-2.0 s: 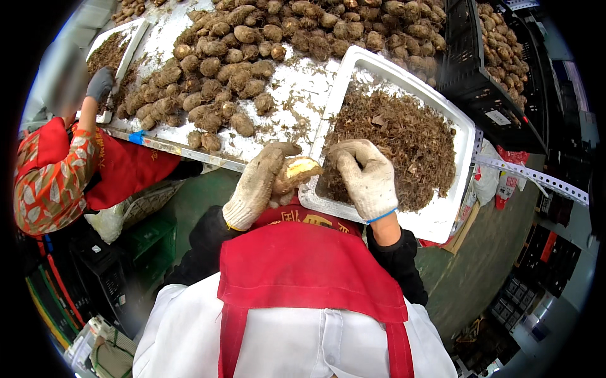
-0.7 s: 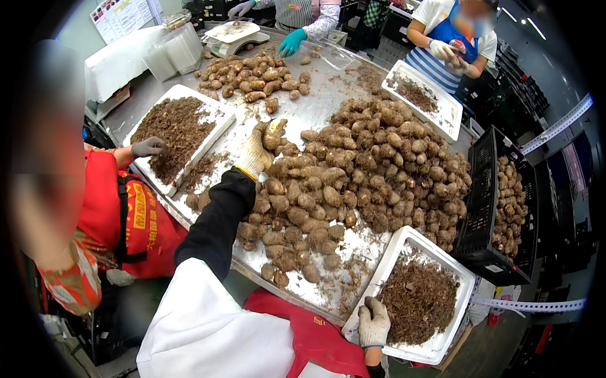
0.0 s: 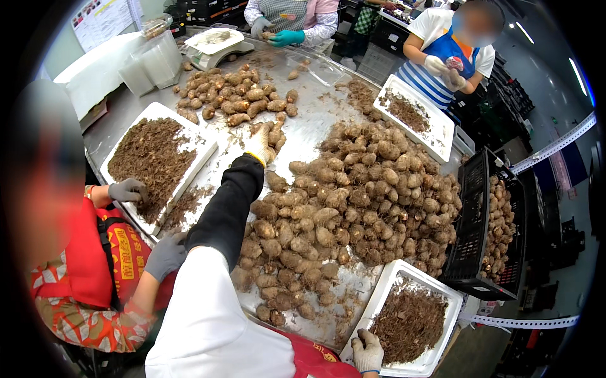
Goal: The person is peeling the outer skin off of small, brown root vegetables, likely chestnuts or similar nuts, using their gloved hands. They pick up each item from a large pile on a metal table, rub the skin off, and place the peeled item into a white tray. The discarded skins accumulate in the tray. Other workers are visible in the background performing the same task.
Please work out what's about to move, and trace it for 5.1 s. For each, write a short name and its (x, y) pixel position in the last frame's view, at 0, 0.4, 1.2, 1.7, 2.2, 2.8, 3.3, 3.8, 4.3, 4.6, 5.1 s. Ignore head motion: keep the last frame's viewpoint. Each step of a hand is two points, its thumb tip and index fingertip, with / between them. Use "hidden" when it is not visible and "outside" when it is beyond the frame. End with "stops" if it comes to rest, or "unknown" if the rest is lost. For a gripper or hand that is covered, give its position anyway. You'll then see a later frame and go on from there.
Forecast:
taro root with a pale cut patch: (275, 135) (285, 120) (296, 129) hidden hidden hidden hidden hidden hidden hidden hidden
oval brown taro root: hidden hidden hidden hidden hidden hidden (392, 228) (397, 279) (389, 298) (395, 315) (392, 330)
left hand: (270, 124)/(275, 124) (292, 123)/(285, 111) (290, 127)/(278, 120) (356, 158)/(354, 154) (377, 235)/(388, 217) (391, 231)/(385, 223) (396, 234)/(390, 209) (394, 276)/(400, 265) (381, 286)/(398, 289) (389, 291)/(397, 305) (394, 320)/(395, 324)
right hand: (356, 341)/(362, 333) (352, 342)/(359, 334) (349, 343)/(354, 337) (370, 352)/(373, 345) (377, 360)/(384, 352) (375, 349)/(379, 343) (376, 348)/(380, 343) (344, 347)/(355, 329) (348, 347)/(347, 332) (404, 331)/(413, 316) (407, 320)/(403, 312)

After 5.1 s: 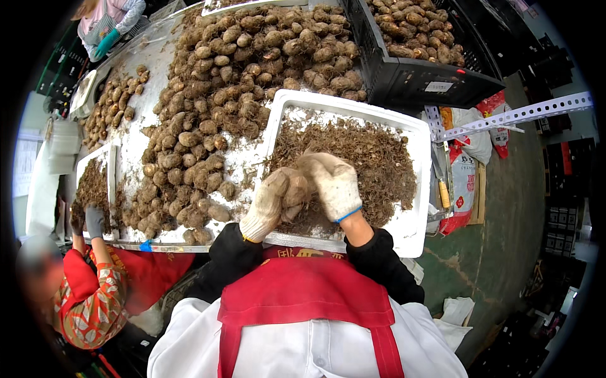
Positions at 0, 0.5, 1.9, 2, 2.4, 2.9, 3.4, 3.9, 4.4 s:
oval brown taro root: (296, 186) (292, 183) (298, 176) (290, 171) (297, 182) (305, 183) (303, 187) (304, 183) (312, 189)
left hand: (276, 171)/(297, 177) (282, 166)/(290, 160) (278, 162)/(290, 163) (268, 159)/(290, 163) (278, 162)/(302, 170) (300, 179)/(303, 165) (299, 176)/(305, 164) (290, 159)/(305, 167) (297, 188)/(300, 176)
right hand: (310, 164)/(304, 157) (305, 182)/(302, 167) (292, 204)/(294, 198) (303, 208)/(303, 201) (294, 198)/(304, 163) (300, 198)/(313, 164) (296, 201)/(312, 171) (303, 200)/(311, 161) (309, 209)/(317, 168)

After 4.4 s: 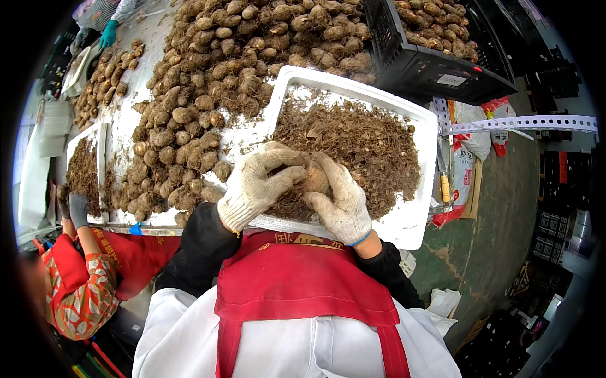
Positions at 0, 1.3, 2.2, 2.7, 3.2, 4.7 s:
oval brown taro root: (314, 178) (322, 171) (332, 188) (322, 188) (324, 191) (330, 177)
left hand: (298, 176)/(302, 162) (309, 173)/(302, 174) (318, 167)/(340, 159) (332, 145)/(342, 135) (327, 167)/(336, 144) (307, 157)/(338, 169)
right hand: (310, 198)/(320, 155) (321, 191)/(332, 152) (345, 187)/(344, 159) (331, 184)/(320, 172) (337, 177)/(323, 163) (373, 163)/(361, 156)

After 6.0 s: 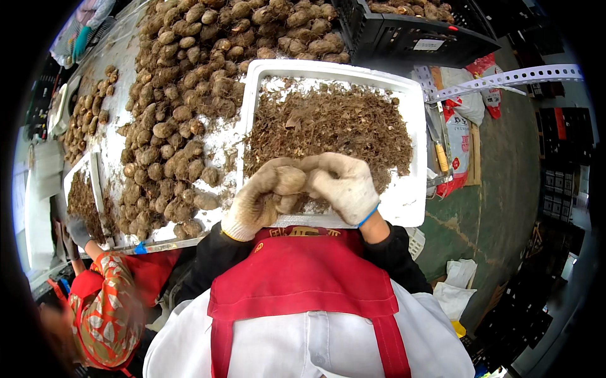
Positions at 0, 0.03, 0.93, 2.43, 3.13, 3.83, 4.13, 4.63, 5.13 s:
oval brown taro root: (288, 180) (286, 181) (212, 258) (225, 240) (220, 242) (211, 251) (218, 219) (222, 181) (233, 176)
left hand: (267, 170)/(291, 161) (265, 171)/(291, 161) (197, 249)/(200, 250) (206, 235)/(213, 230) (200, 234)/(210, 233) (194, 249)/(205, 242) (197, 208)/(214, 204) (202, 161)/(228, 157) (219, 152)/(241, 151)
right hand: (308, 176)/(303, 165) (311, 174)/(305, 165) (303, 184)/(296, 182) (289, 193)/(283, 193) (293, 191)/(287, 191) (288, 192)/(283, 192) (260, 202)/(251, 189) (292, 163)/(292, 163) (248, 175)/(244, 161)

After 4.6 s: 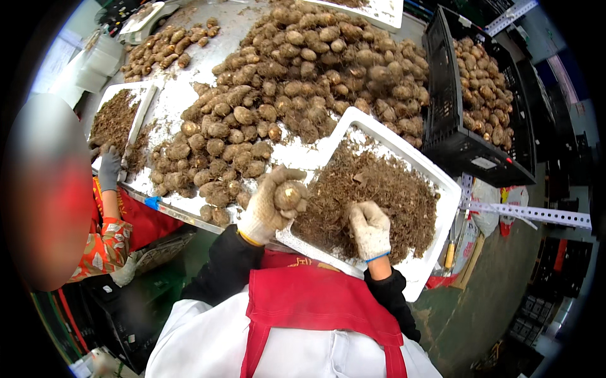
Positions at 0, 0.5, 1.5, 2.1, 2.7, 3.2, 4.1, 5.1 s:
oval brown taro root: (288, 196) (303, 198) hidden hidden hidden hidden hidden hidden
hairy taro root with an orange tip: hidden hidden hidden hidden (360, 105) (349, 139) (359, 205) (368, 209)
left hand: (280, 169)/(303, 178) (296, 170)/(315, 180) (304, 102)/(323, 94) (310, 98)/(321, 92) (351, 103)/(364, 106) (347, 142)/(347, 124) (350, 202)/(353, 186) (364, 205)/(372, 193)
right hand: (350, 212)/(348, 211) (322, 206)/(322, 192) (349, 227)/(347, 222) (345, 234)/(342, 228) (345, 233)/(341, 228) (354, 216)/(355, 204) (365, 210)/(373, 185) (382, 190)/(365, 185)

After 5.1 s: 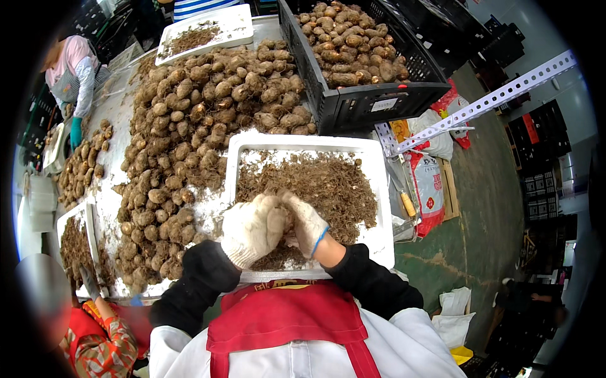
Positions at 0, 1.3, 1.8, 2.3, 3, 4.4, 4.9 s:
hairy taro root with an orange tip: (283, 217) (283, 228) (270, 230) (269, 225) hidden (265, 219) (264, 225)
left hand: (276, 217)/(276, 204) (258, 211)/(274, 211) (258, 210)/(272, 210) (246, 206)/(261, 204) (276, 226)/(277, 208) (243, 207)/(262, 201) (243, 204)/(269, 206)
right hand: (284, 196)/(273, 198) (286, 212)/(278, 208) (276, 232)/(271, 216) (274, 225)/(275, 211) (256, 226)/(249, 201) (262, 234)/(268, 213) (269, 234)/(268, 216)

